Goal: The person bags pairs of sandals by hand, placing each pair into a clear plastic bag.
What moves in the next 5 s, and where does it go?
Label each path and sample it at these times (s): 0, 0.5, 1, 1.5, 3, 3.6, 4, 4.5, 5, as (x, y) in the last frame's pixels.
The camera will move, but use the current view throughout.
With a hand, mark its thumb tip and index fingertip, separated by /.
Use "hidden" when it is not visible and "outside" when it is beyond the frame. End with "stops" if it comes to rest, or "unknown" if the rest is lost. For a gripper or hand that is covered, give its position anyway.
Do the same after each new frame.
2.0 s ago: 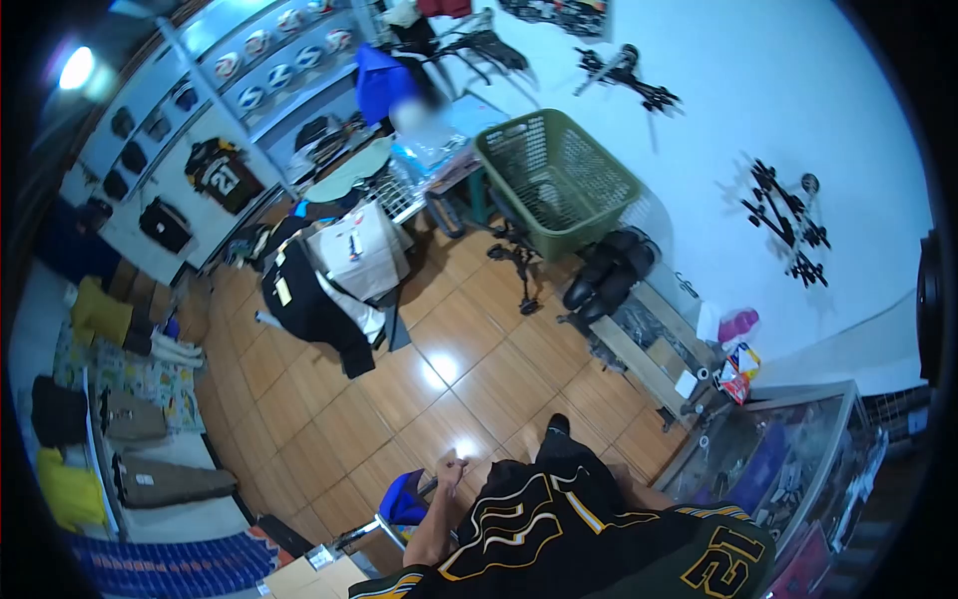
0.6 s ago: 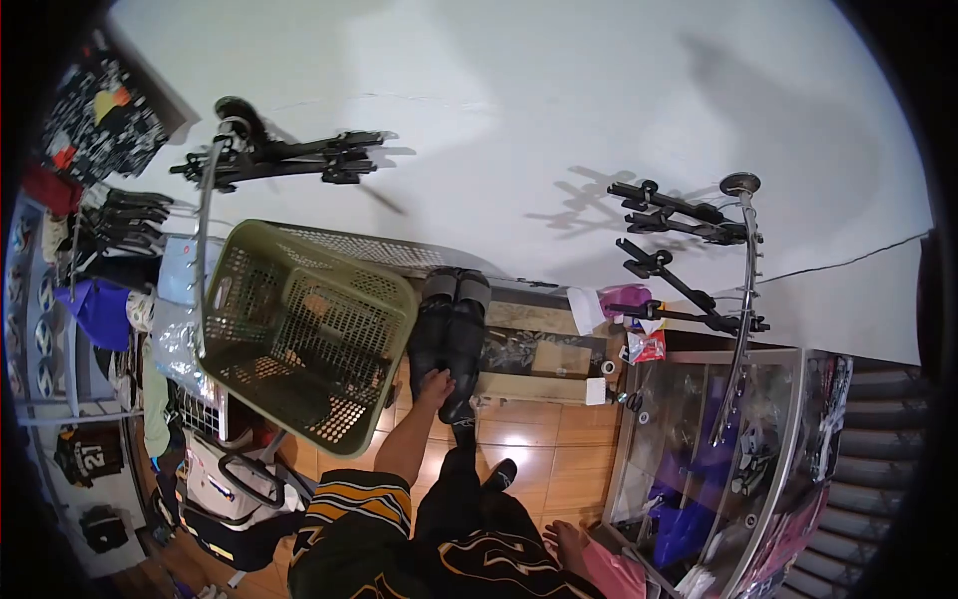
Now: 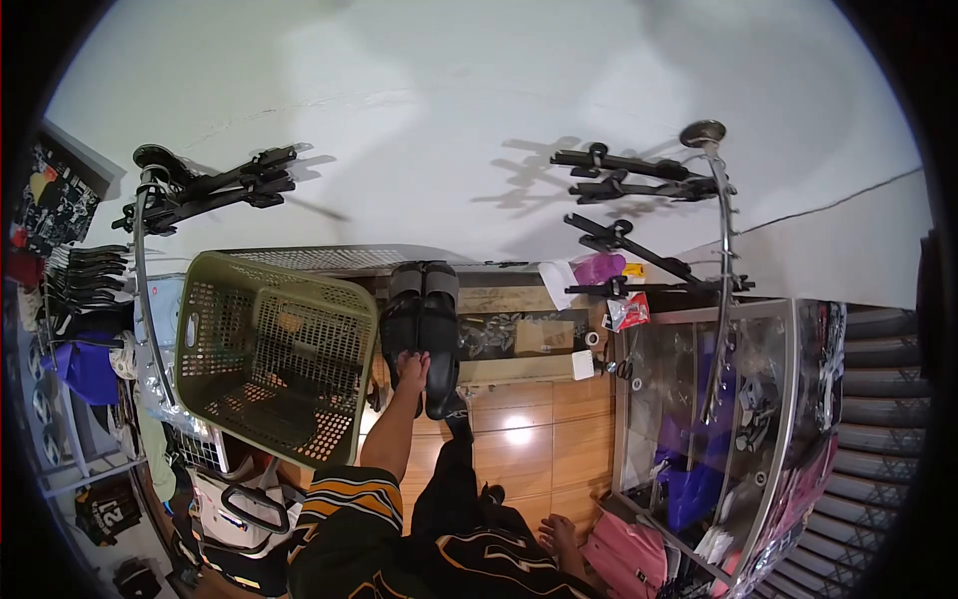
pair of black slide sandals: (421, 352) (464, 375) (629, 511) outside outside stops
left hand: (417, 352)/(408, 347) (457, 407)/(451, 399) (616, 526)/(622, 509) outside outside outside (729, 590)/(734, 587) (731, 573)/(733, 569) (743, 575)/(746, 572)
right hand: (550, 517)/(550, 515) (566, 523)/(564, 519) outside/(685, 578) outside outside outside outside stops

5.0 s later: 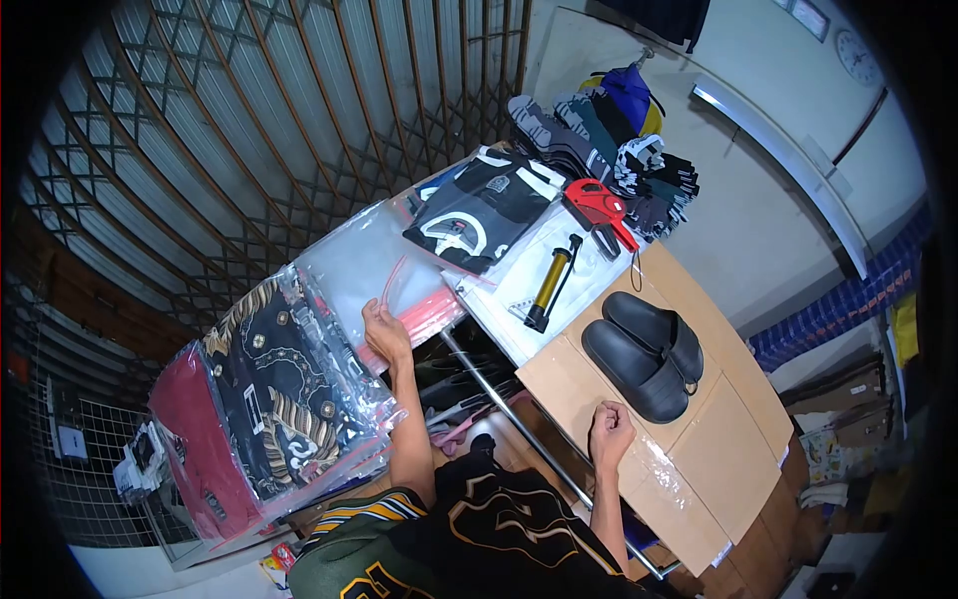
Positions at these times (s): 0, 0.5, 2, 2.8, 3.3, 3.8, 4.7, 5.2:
clear plastic zip bag: (374, 285) (529, 331) (788, 510) (768, 513) (778, 511) (760, 511) (758, 489) (762, 484)
left hand: (385, 307)/(379, 303) (540, 334)/(530, 324) (791, 472)/(794, 466) (783, 469)/(785, 465) (789, 464)/(790, 460) (764, 434)/(765, 432) (717, 357)/(727, 341) (655, 360)/(660, 350)
right hand: (604, 406)/(604, 406) (620, 420)/(622, 412) (752, 551)/(752, 553) (734, 540)/(731, 547) (736, 548)/(735, 551) (708, 515)/(704, 520) (704, 471)/(707, 472) (724, 451)/(723, 455)

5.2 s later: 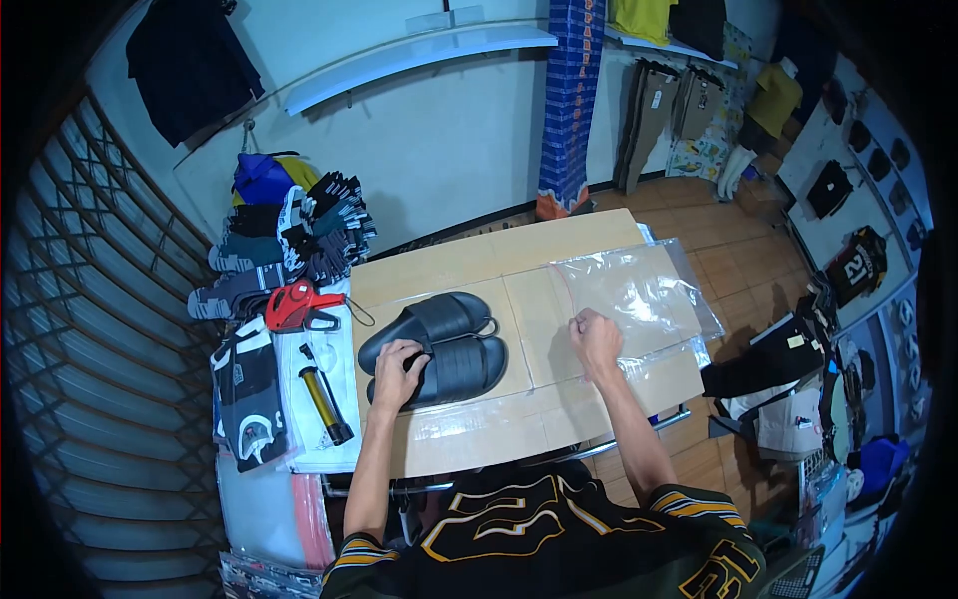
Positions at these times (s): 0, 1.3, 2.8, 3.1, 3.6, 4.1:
pair of black slide sandals: (437, 349) (550, 326) (653, 289) (656, 288) (653, 289) (707, 274)
clear plastic zip bag: (636, 304) (642, 301) (644, 295) (641, 298) (636, 302) (685, 289)
left hand: (426, 359)/(421, 348) (504, 349)/(501, 318) (606, 333)/(591, 297) (601, 331)/(589, 298) (579, 335)/(569, 320) (579, 333)/(571, 320)
right hand: (575, 323)/(580, 324) (582, 314)/(589, 314) (694, 308)/(695, 309) (713, 288)/(714, 292) (692, 276)/(686, 280) (748, 261)/(741, 266)

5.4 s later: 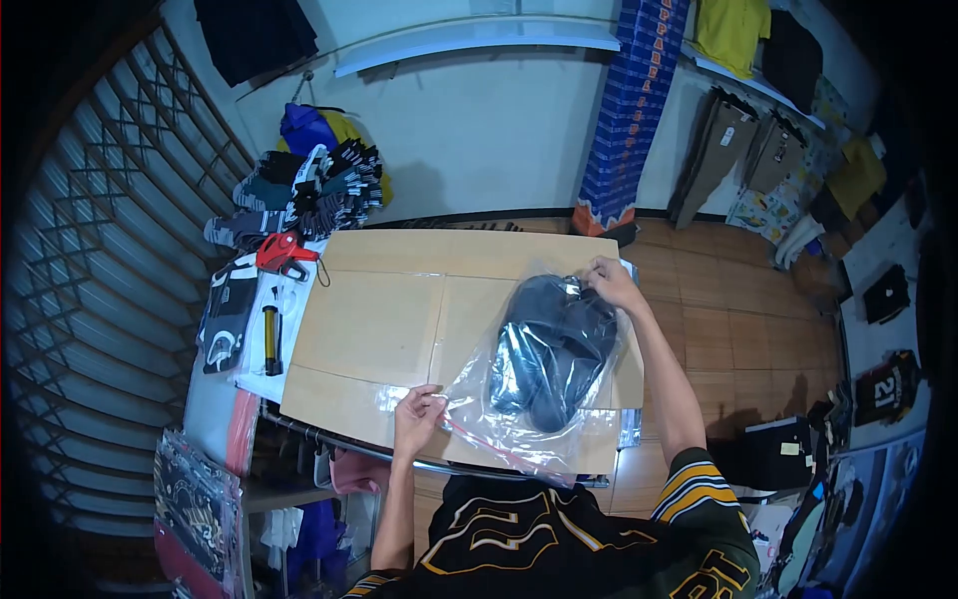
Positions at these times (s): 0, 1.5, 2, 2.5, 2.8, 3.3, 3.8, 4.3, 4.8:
left hand: (443, 400)/(437, 388) (440, 415)/(438, 404) (438, 415)/(433, 404) (443, 418)/(438, 406) (446, 420)/(441, 405) (449, 421)/(444, 405) (454, 422)/(449, 407) (460, 427)/(464, 414) (465, 431)/(468, 417)
right hand: (587, 275)/(586, 277) (572, 478)/(567, 482) (567, 480)/(562, 483) (562, 480)/(558, 481) (560, 477)/(556, 475) (559, 475)/(553, 474) (553, 473)/(548, 471) (547, 467)/(541, 468) (541, 464)/(534, 466)

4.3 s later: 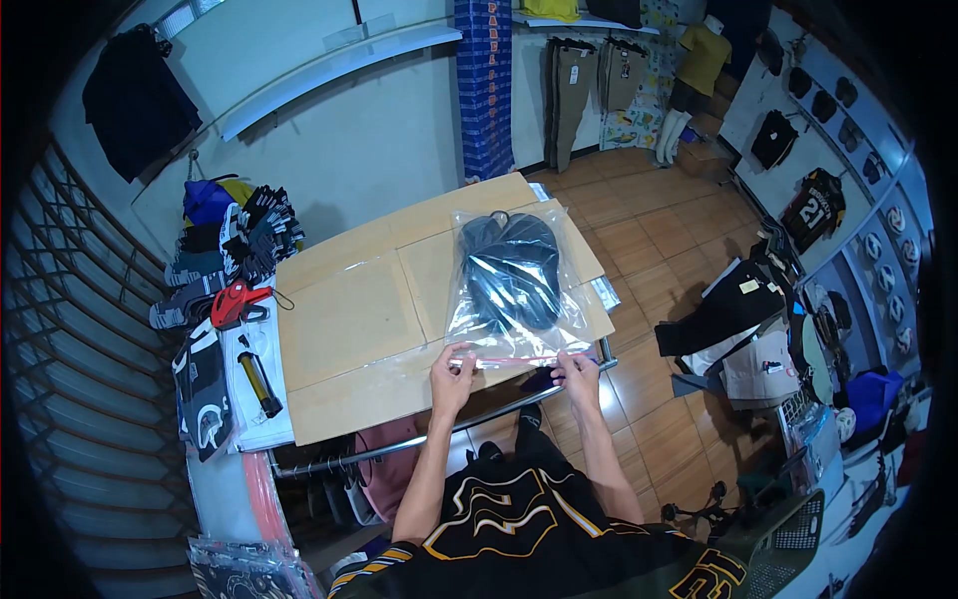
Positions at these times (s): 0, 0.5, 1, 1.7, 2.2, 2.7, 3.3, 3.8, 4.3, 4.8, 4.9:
pair of black slide sandals: (510, 271) (510, 271) (510, 271) (510, 271) (510, 271) (510, 271) (510, 271) (582, 277) (724, 284) (725, 221) (716, 201)
clear plastic zip bag: (513, 285) (513, 284) (513, 284) (512, 284) (512, 284) (512, 285) (516, 285) (587, 289) (723, 291) (724, 226) (716, 207)
left hand: (472, 356)/(468, 345) (478, 354)/(473, 344) (481, 354)/(473, 343) (489, 352)/(478, 342) (493, 353)/(482, 343) (497, 355)/(482, 342) (464, 315)/(437, 303) (560, 319)/(551, 316) (698, 309)/(687, 297) (702, 239)/(693, 231) (697, 219)/(690, 212)
right hand: (561, 350)/(556, 358) (555, 349)/(549, 359) (551, 351)/(543, 362) (541, 351)/(534, 363) (535, 350)/(530, 363) (531, 352)/(527, 362) (566, 301)/(573, 300) (619, 315)/(621, 315) (733, 335)/(734, 327) (737, 264)/(740, 259) (732, 241)/(732, 236)

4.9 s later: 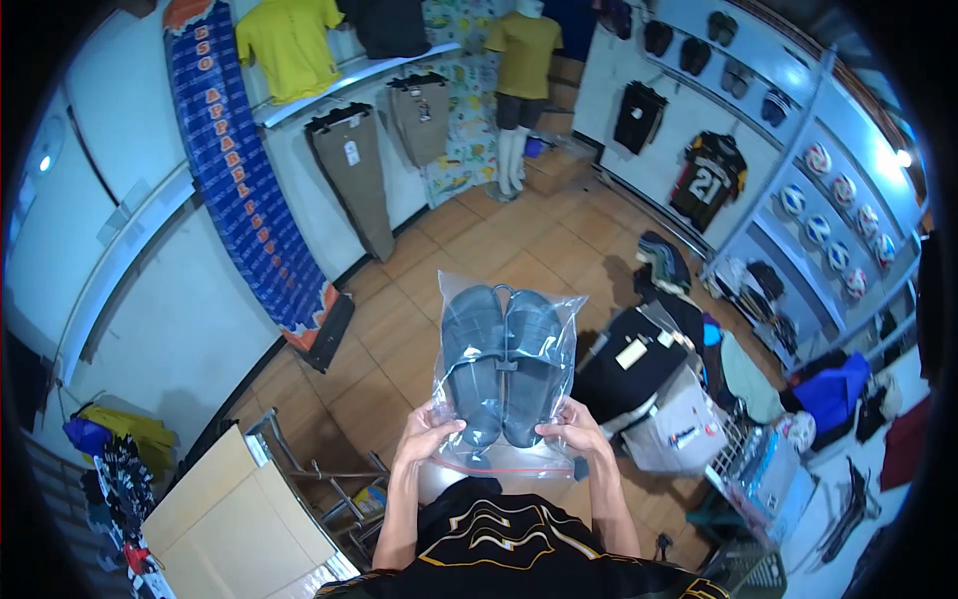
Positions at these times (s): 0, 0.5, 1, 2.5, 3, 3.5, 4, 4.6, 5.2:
pair of black slide sandals: (503, 364) (375, 295) (284, 279) (122, 328) (90, 338) (71, 343) stops
clear plastic zip bag: (504, 376) (380, 305) (292, 285) (128, 328) (94, 338) (73, 342) stops
left hand: (462, 425)/(455, 407) (366, 354)/(354, 347) (299, 319)/(287, 324) (132, 341)/(131, 346) (91, 353)/(89, 359) (74, 348)/(60, 366) (72, 352)/(59, 368) (73, 356)/(62, 376) (163, 362)/(167, 378)
right hand: (536, 430)/(543, 409) (428, 331)/(421, 311) (332, 275)/(324, 267) (142, 305)/(142, 303) (99, 318)/(103, 319) (79, 337)/(80, 334) (75, 345)/(77, 343) (97, 345)/(98, 349) (163, 343)/(166, 345)

